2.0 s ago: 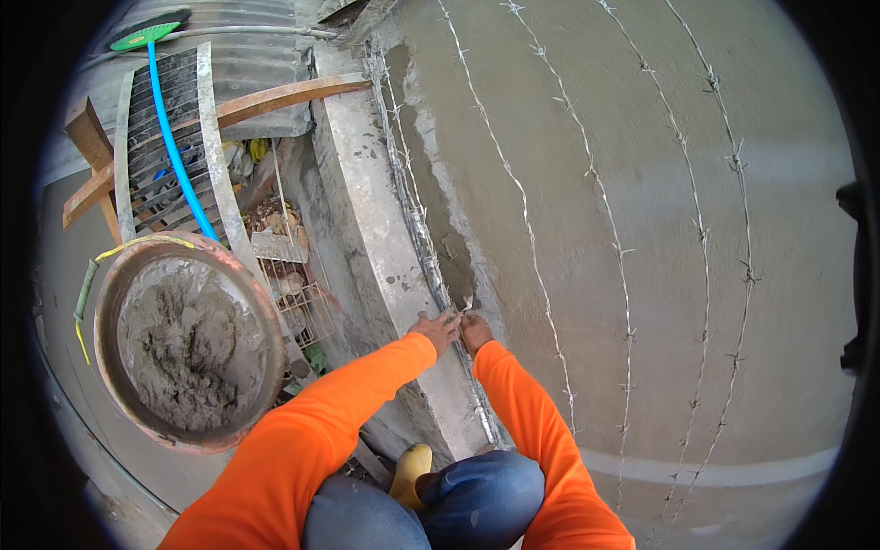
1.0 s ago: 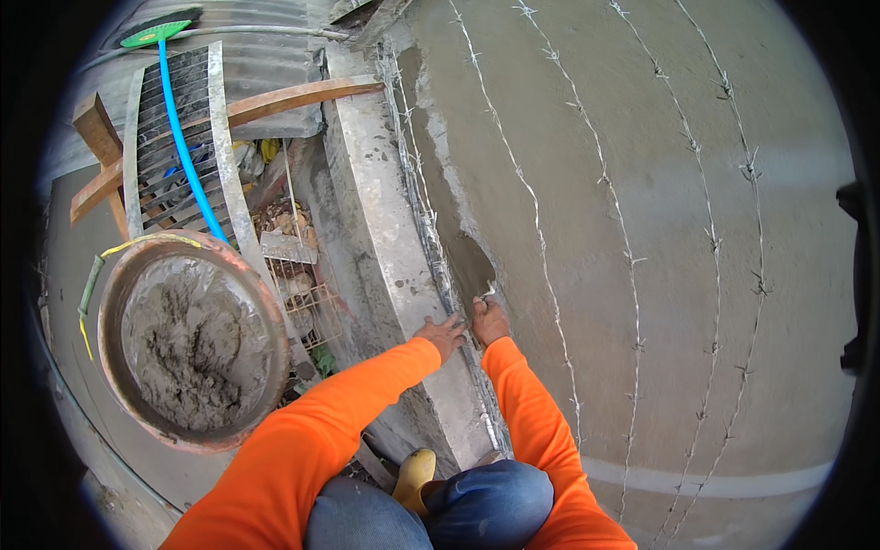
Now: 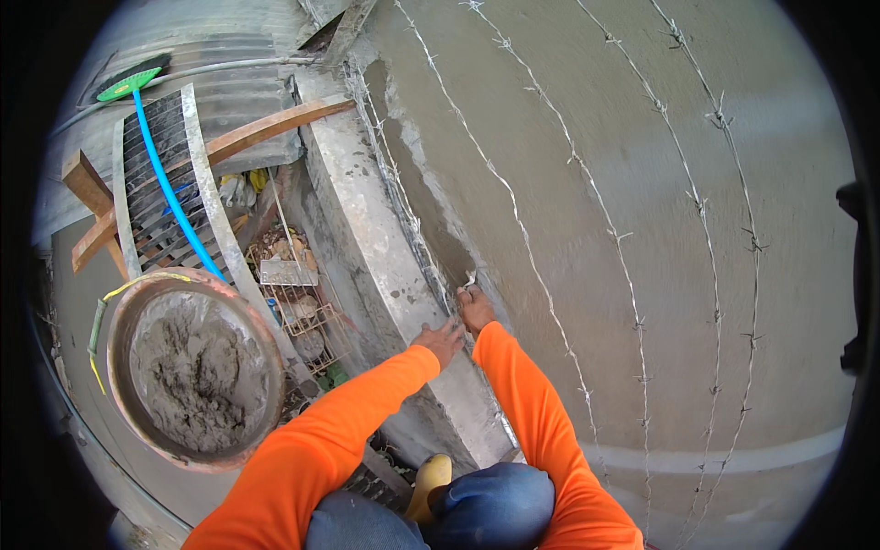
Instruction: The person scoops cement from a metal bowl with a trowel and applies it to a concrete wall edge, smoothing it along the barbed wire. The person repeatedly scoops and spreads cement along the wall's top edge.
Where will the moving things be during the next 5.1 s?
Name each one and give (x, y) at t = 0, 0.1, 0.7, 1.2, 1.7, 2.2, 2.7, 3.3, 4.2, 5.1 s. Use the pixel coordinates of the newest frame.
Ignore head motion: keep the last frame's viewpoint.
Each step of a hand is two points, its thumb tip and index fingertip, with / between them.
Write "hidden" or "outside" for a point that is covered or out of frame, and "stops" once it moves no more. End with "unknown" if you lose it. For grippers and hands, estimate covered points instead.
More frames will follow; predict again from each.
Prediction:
metal trowel with wooden handle: (463, 269) (472, 269) (471, 290) (479, 322) (501, 340) (277, 366) (266, 358) (283, 390) (482, 400) (500, 388)
left hand: (446, 353)/(461, 340) (445, 353)/(459, 339) (435, 351)/(457, 337) (434, 347)/(458, 333) (430, 343)/(459, 327) (130, 340)/(125, 296) (108, 342)/(128, 330) (108, 363)/(124, 332) (287, 260)/(311, 205) (417, 360)/(453, 342)
right hand: (460, 291)/(462, 298) (471, 294)/(474, 301) (469, 312)/(472, 313) (481, 345)/(484, 343) (498, 367)/(503, 360) (353, 406)/(353, 382) (341, 350)/(328, 331) (326, 392)/(324, 365) (482, 425)/(493, 414) (498, 410)/(500, 415)

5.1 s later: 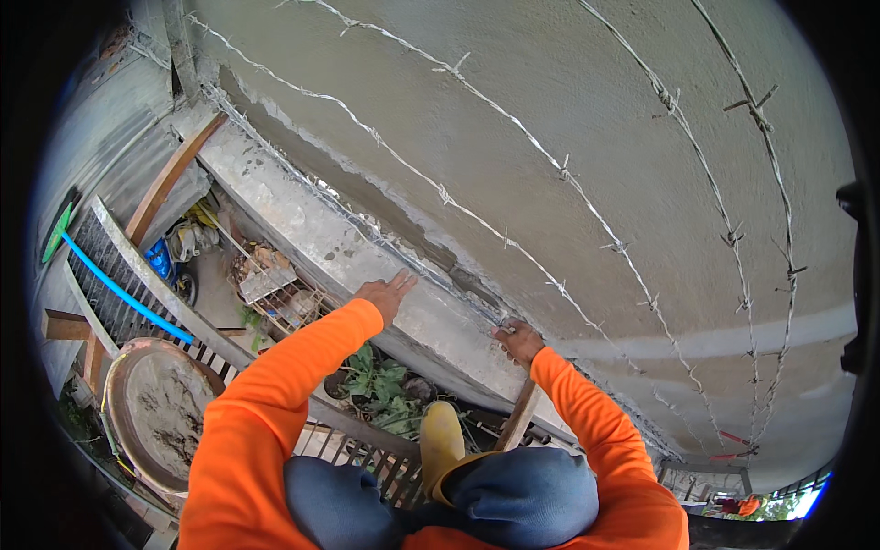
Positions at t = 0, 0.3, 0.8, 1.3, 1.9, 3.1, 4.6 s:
metal trowel with wooden handle: (487, 305) (488, 291) (494, 315) (499, 312) (489, 299) (515, 310) (431, 270)
left hand: (380, 312)/(411, 278) (382, 314)/(414, 278) (385, 312)/(416, 277) (383, 312)/(414, 278) (386, 312)/(417, 277) (393, 309)/(422, 273) (401, 305)/(420, 279)
right hand: (491, 331)/(500, 335) (497, 315)/(505, 321) (501, 337)/(511, 330) (506, 328)/(513, 325) (496, 319)/(503, 314) (521, 330)/(530, 323) (447, 322)/(454, 299)

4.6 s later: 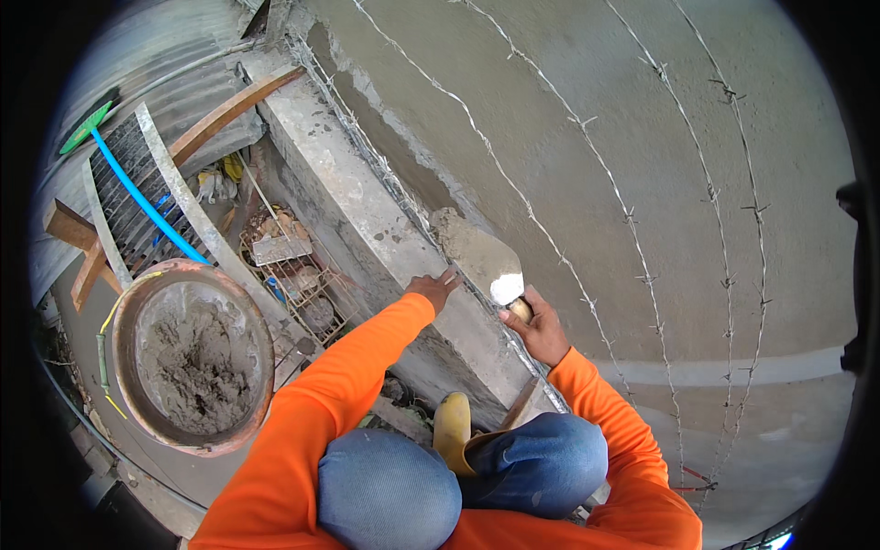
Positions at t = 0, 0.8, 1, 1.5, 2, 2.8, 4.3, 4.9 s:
metal trowel with wooden handle: (494, 268) (503, 291) (509, 290) (503, 284) (504, 273) (497, 288) (491, 278) (500, 273)
right hand: (500, 315)/(505, 298) (512, 313)/(513, 322) (520, 315)/(519, 324) (509, 307)/(508, 310) (511, 295)/(511, 308) (501, 307)/(507, 311) (494, 300)/(494, 308) (505, 295)/(501, 302)

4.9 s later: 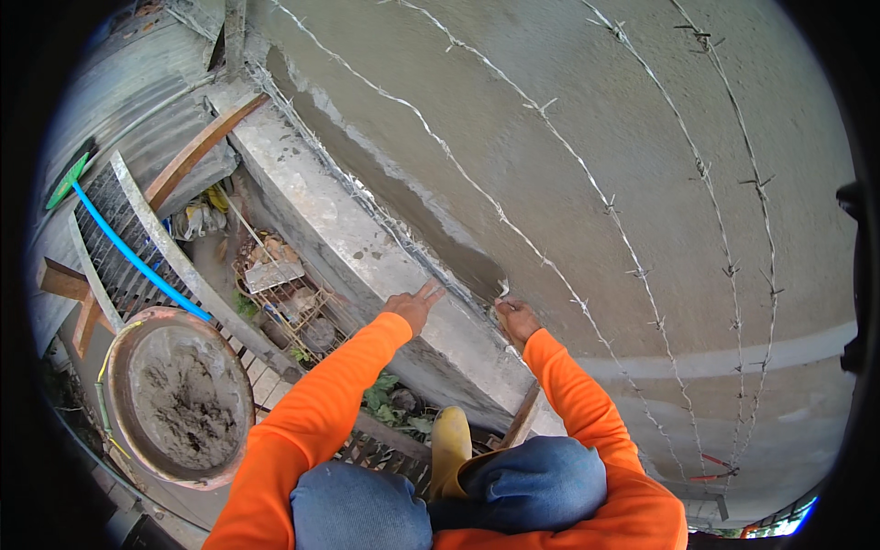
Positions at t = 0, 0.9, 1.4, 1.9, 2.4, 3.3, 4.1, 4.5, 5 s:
metal trowel with wooden handle: (488, 278) (486, 278) (483, 284) (523, 315) (512, 314) (502, 308) (415, 369) (213, 356) (180, 380)
left hand: (408, 320)/(441, 289) (414, 319)/(441, 290) (412, 318)/(442, 288) (408, 317)/(440, 287) (408, 315)/(440, 284) (411, 306)/(443, 278) (140, 260)/(143, 210) (111, 420)/(122, 394) (114, 415)/(122, 383)
right hand: (496, 301)/(493, 308) (492, 305)/(493, 310) (489, 302)/(492, 315) (533, 336)/(537, 338) (519, 332)/(521, 330) (513, 332)/(514, 331) (437, 403)/(437, 392) (281, 362)/(290, 339) (221, 378)/(228, 355)

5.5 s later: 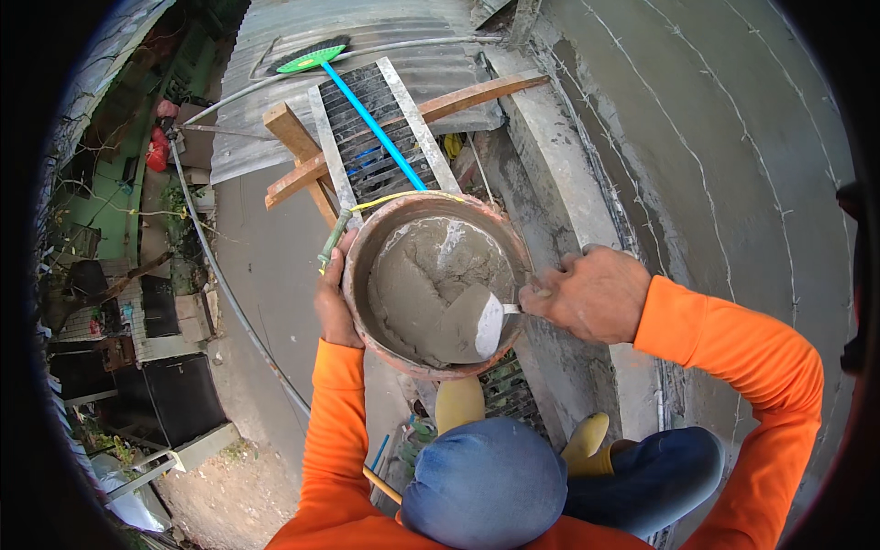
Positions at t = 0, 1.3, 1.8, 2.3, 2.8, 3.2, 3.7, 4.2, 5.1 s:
metal trowel with wooden handle: (474, 323) (654, 395) (679, 423) (671, 406) (672, 383) (677, 395) (670, 378) (678, 372) (682, 399)
left hand: (332, 250)/(361, 232) (346, 199)/(331, 169) (646, 344)/(676, 332) (633, 342)/(651, 334) (627, 348)/(647, 339) stops
right hand: (564, 310)/(546, 298) (643, 418)/(653, 407) (661, 451)/(666, 451) (656, 437)/(659, 439) (668, 405)/(668, 410) (676, 412)/(675, 417) (668, 399)/(670, 400) (677, 393)/(677, 397) (679, 422)/(679, 422)

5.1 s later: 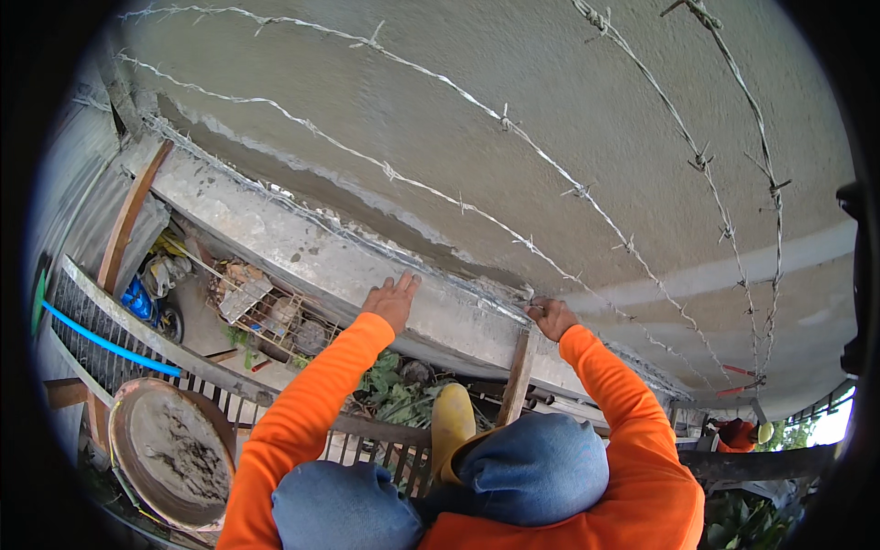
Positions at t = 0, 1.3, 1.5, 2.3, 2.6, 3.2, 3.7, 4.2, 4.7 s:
metal trowel with wooden handle: (512, 286) (514, 295) (512, 299) (516, 302) (518, 305) (273, 345) (202, 444) (218, 458) (264, 432)
left hand: (396, 308)/(414, 276) (395, 309)/(415, 276) (396, 308)/(415, 277) (396, 312)/(416, 276) (400, 301)/(419, 266) (94, 406)/(67, 378) (140, 522)/(126, 513) (142, 535)/(128, 527) unknown
right hand: (527, 310)/(531, 305) (528, 318)/(532, 312) (526, 319)/(532, 313) (528, 326)/(534, 323) (532, 327)/(539, 323) (331, 336)/(324, 311) (217, 401)/(201, 396) (233, 425)/(218, 411) (304, 426)/(288, 402)

